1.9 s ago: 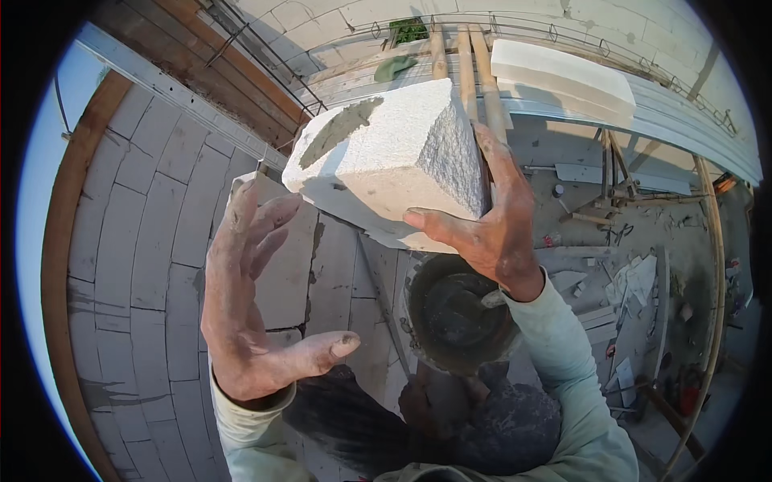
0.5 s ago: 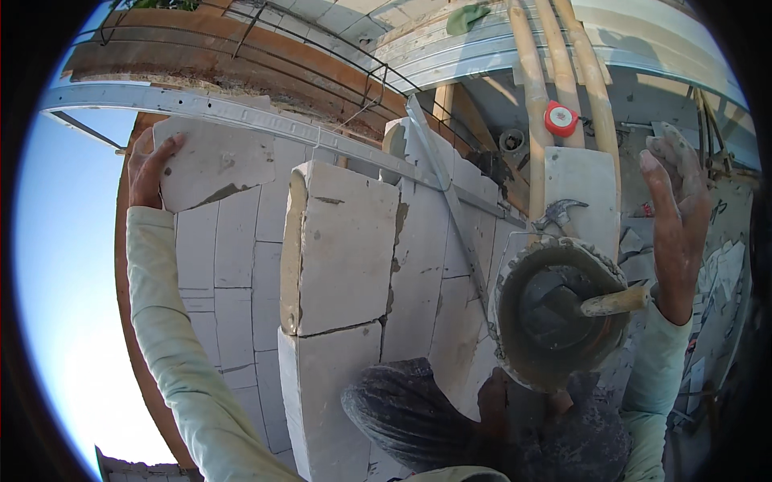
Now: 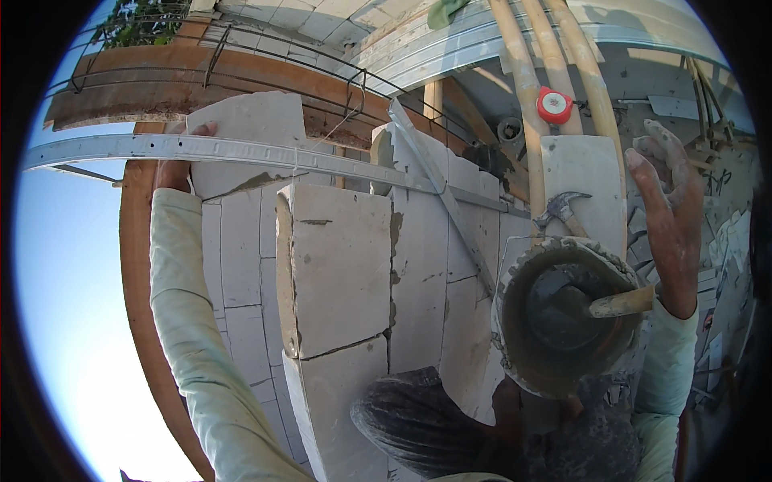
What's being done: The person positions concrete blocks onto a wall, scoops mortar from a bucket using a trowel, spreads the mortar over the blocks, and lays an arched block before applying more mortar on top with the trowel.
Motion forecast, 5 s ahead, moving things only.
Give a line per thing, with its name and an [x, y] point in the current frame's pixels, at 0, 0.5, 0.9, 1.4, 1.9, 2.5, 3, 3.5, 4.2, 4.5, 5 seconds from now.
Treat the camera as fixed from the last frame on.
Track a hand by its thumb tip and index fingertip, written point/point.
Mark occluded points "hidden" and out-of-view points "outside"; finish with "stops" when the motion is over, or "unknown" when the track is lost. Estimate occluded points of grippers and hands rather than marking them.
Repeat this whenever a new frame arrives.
cut white concrete block: [247, 135] [292, 138] [323, 142] [342, 145] [343, 144] [338, 145] [344, 145] [344, 142] [331, 143] stops
left hand: [210, 122]/[209, 115] [260, 115]/[252, 125] [294, 113]/[286, 124] [318, 115]/[301, 130] [314, 111]/[289, 127] [299, 129]/[293, 127] [293, 135]/[290, 126] stops
right hand: [636, 150]/[651, 125] [622, 161]/[636, 133] [616, 165]/[630, 138] [618, 168]/[635, 142] [612, 167]/[627, 144] [610, 169]/[628, 143] [611, 171]/[625, 148] [626, 261]/[633, 220] [622, 249]/[625, 211] stops

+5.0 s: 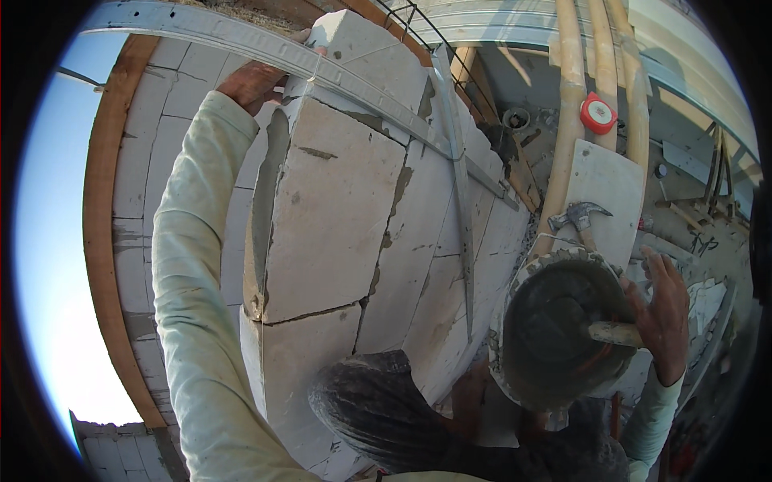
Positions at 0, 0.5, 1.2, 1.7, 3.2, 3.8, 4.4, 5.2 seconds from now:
cut white concrete block: [364, 70] [366, 71] [352, 56] stops
wooden-handled trowel: [594, 330] [594, 330] [594, 331] [580, 349] [613, 348] [627, 251] [462, 204] [427, 205]
left hand: [324, 44]/[318, 35] [293, 50]/[303, 47] [160, 73]/[185, 55] [137, 325]/[111, 270] [395, 426]/[373, 362] [399, 425]/[385, 362] [411, 443]/[399, 386] [414, 467]/[398, 413]
right hand: [634, 284]/[648, 248] [640, 294]/[659, 259] [626, 349]/[651, 297] [605, 368]/[616, 334] [647, 400]/[646, 363] [653, 355]/[678, 290] [471, 239]/[483, 234] [419, 248]/[439, 246]

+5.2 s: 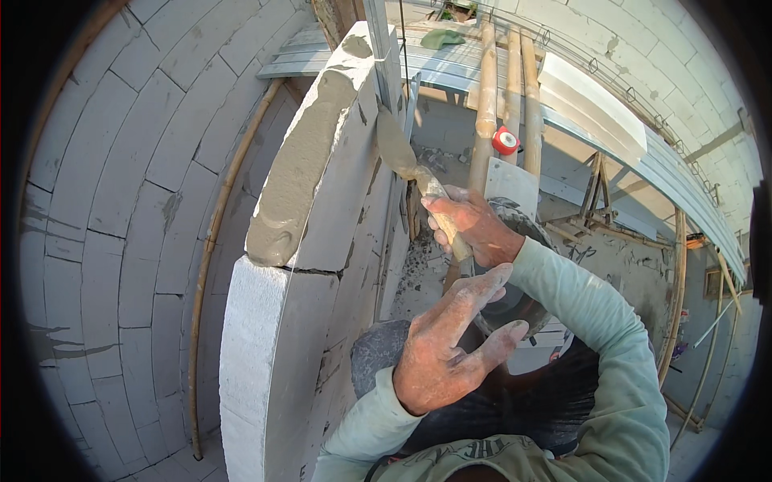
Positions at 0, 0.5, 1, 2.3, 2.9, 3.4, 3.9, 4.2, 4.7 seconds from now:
wooden-handled trowel: [419, 175] [429, 172] [426, 74] [441, 81] [407, 85] [409, 99] [518, 137] [558, 250] [463, 142]
left hand: [516, 329]/[504, 264] [523, 347]/[514, 283] [522, 344]/[512, 276] [514, 340]/[500, 272] [516, 332]/[502, 262] [514, 337]/[500, 268] [478, 348]/[455, 267] [405, 311]/[373, 240] [446, 297]/[409, 241]
right hand: [427, 199]/[430, 204] [448, 214]/[448, 204] [476, 134]/[469, 90] [510, 127]/[503, 104] [448, 93]/[444, 66] [460, 94]/[465, 85] [572, 176]/[571, 145] [600, 275]/[592, 237] [470, 171]/[476, 164]

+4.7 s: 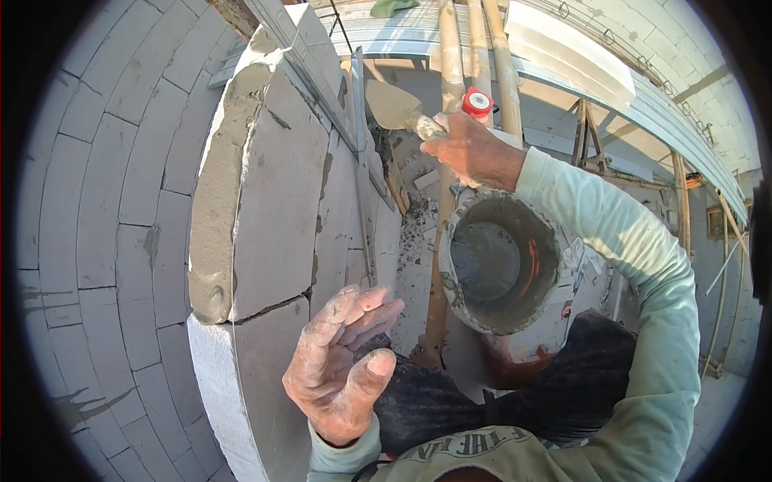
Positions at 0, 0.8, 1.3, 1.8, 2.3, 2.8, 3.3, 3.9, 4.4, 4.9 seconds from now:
wooden-handled trowel: [414, 119] [379, 127] [395, 119] [378, 112] [426, 44] [415, 58] [572, 190] [545, 237] [511, 233] [501, 234]
left hand: [387, 355]/[340, 279] [414, 359]/[360, 284] unknown
right hand: [427, 153]/[435, 141] [405, 153]/[408, 149] [414, 155]/[421, 131] [415, 149]/[404, 134] [464, 83]/[459, 62] [487, 91]/[453, 55] [560, 250]/[578, 220] [577, 272]/[577, 245] [537, 248]/[538, 233] [529, 244]/[530, 238]

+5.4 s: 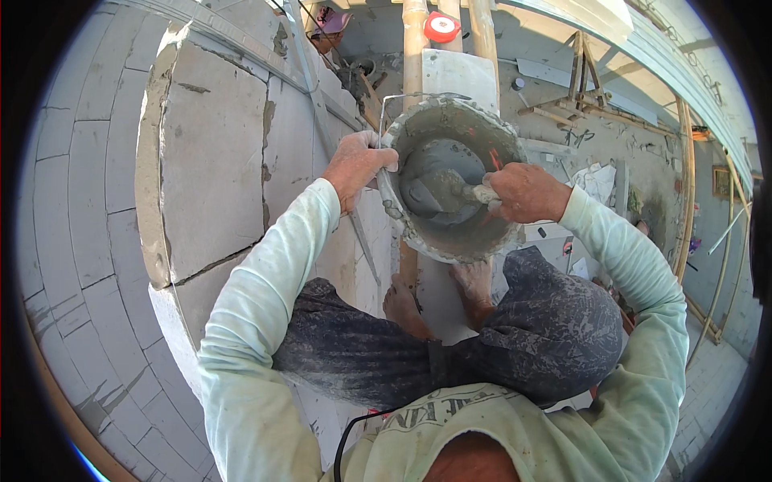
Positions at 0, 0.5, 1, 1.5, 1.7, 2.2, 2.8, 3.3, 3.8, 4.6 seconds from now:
wooden-handled trowel: [464, 193] [487, 186] [456, 21] outside outside outside outside outside outside [479, 139]
left hand: [395, 158]/[391, 153] [393, 143]/[394, 148] [383, 130]/[394, 143] [414, 136]/[395, 142] [413, 140]/[396, 146] [412, 137]/[400, 130] [413, 140]/[402, 133] [413, 138]/[403, 128] [413, 139]/[407, 129] [387, 144]/[390, 136]
right hand: [498, 208]/[496, 187] [542, 207]/[529, 183] [544, 27]/[520, 15] outside unknown

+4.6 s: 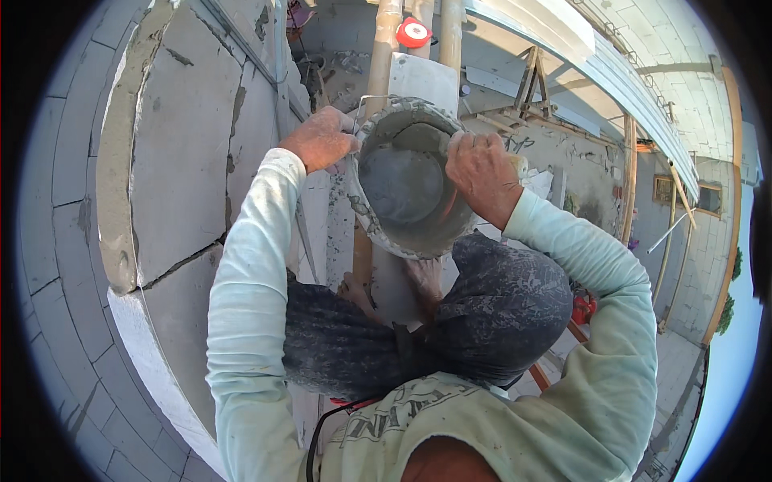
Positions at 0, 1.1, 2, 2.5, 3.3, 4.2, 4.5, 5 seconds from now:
wooden-handled trowel: [444, 145] [438, 163] [424, 183] [430, 182] outside hidden hidden outside
right hand: [471, 159]/[473, 155] [461, 183]/[467, 166] [450, 197]/[454, 190] [481, 200]/[475, 178] outside unknown

